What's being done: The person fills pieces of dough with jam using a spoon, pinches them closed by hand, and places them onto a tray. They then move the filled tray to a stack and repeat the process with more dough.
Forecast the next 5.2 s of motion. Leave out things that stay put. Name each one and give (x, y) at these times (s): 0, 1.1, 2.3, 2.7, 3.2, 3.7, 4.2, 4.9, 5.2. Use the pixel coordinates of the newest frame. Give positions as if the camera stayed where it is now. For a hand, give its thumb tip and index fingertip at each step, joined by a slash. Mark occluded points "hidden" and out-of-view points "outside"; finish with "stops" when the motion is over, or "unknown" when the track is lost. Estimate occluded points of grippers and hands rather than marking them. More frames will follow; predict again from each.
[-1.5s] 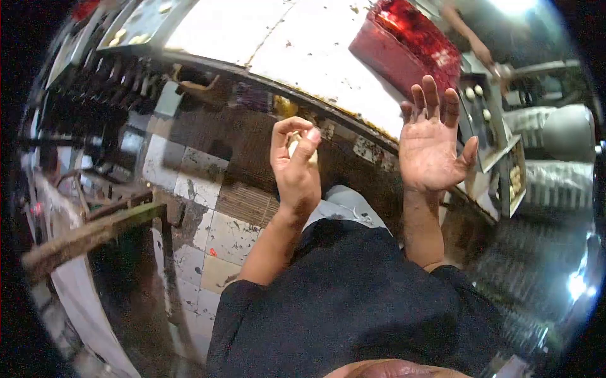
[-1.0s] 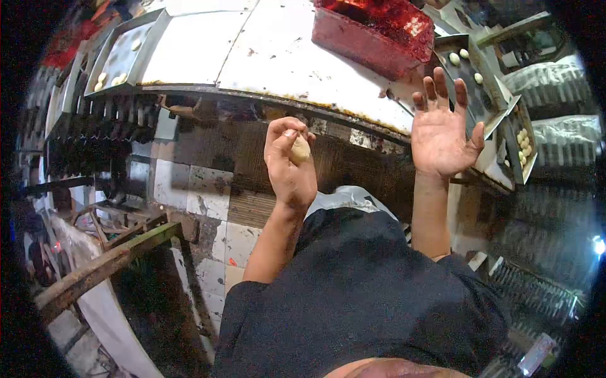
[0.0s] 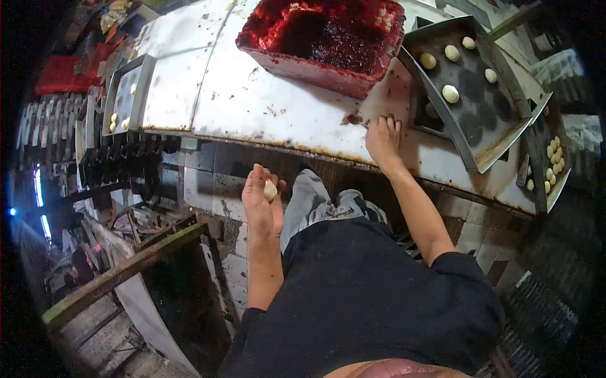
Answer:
metal spoon: (365, 124) (311, 58) (331, 115) (340, 134) (356, 134) (369, 133) stops
pale dough ball: (270, 190) (225, 73) (321, 130) (300, 110) (303, 124) (364, 256) (397, 285) (344, 170) (409, 152)
left hand: (257, 168)/(264, 172) (221, 67)/(232, 70) (306, 125)/(322, 122) (285, 103)/(307, 101) (296, 129)/(314, 115) (367, 263)/(373, 249) (401, 290)/(407, 274) (351, 149)/(356, 164) (421, 141)/(430, 133)
right hand: (372, 131)/(373, 128) (322, 52)/(319, 50) (337, 125)/(335, 123) (343, 136)/(348, 136) (316, 139)/(319, 118) (372, 257)/(376, 253) (399, 279)/(402, 274) (357, 158)/(357, 147) (424, 156)/(414, 142)

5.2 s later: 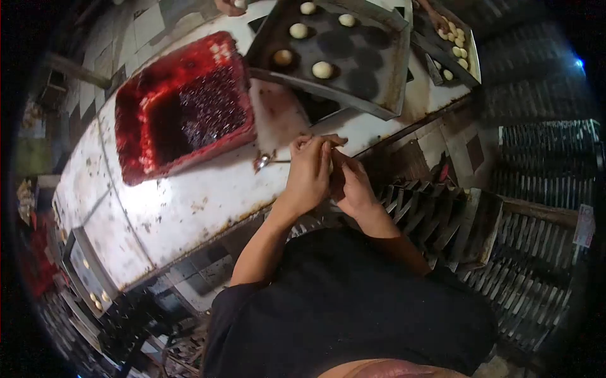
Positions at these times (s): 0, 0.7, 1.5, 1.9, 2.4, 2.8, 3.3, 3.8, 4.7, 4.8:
metal spoon: (279, 161) (279, 161) (279, 161) (279, 161) (277, 163) (248, 171) (195, 119) (204, 137) (233, 179) (247, 180)
pale dough ball: (323, 160) (374, 78) (366, 79) stops
pale dough ball: hidden hidden (437, 76) (229, 292) (243, 266) (263, 208) (167, 205) (167, 195) (229, 204) (230, 204)
left hand: (325, 148)/(328, 133) (381, 83)/(364, 71) (392, 117)/(383, 105) (220, 278)/(224, 264) (249, 257)/(243, 237) (267, 199)/(273, 193) (176, 199)/(186, 194) (179, 199)/(187, 194) (221, 199)/(231, 188) (214, 206)/(229, 189)
right hand: (338, 155)/(321, 149) (444, 74)/(439, 71) (429, 84)/(432, 76) (294, 210)/(293, 203) (286, 168)/(285, 162) (264, 179)/(259, 159) (205, 112)/(192, 107) (204, 130)/(201, 129) (241, 183)/(239, 182) (248, 186)/(250, 185)

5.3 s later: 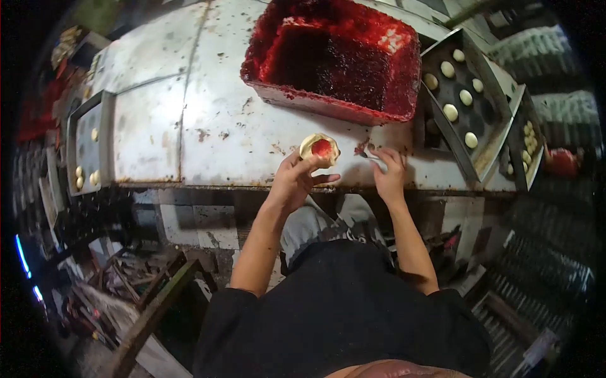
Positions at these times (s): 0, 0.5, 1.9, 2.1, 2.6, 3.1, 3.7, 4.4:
metal spoon: (375, 158) (384, 154) (384, 154) (384, 154) (384, 154) (377, 152) (476, 137) (480, 126)
pale dough ball: (319, 150) (388, 230) (440, 210) (465, 177) (496, 128) (492, 140) (492, 140) hidden
left hand: (310, 154)/(320, 144) (379, 222)/(391, 200) (445, 193)/(441, 205) (470, 185)/(463, 186) (497, 163)/(493, 142) (413, 214)/(408, 202) (360, 200)/(352, 190) (415, 194)/(402, 185)
right hand: (373, 165)/(375, 152) (392, 243)/(396, 231) (445, 210)/(445, 203) (471, 186)/(467, 173) (490, 137)/(493, 127) (391, 158)/(394, 154) (482, 151)/(482, 147) (488, 136)/(488, 136)

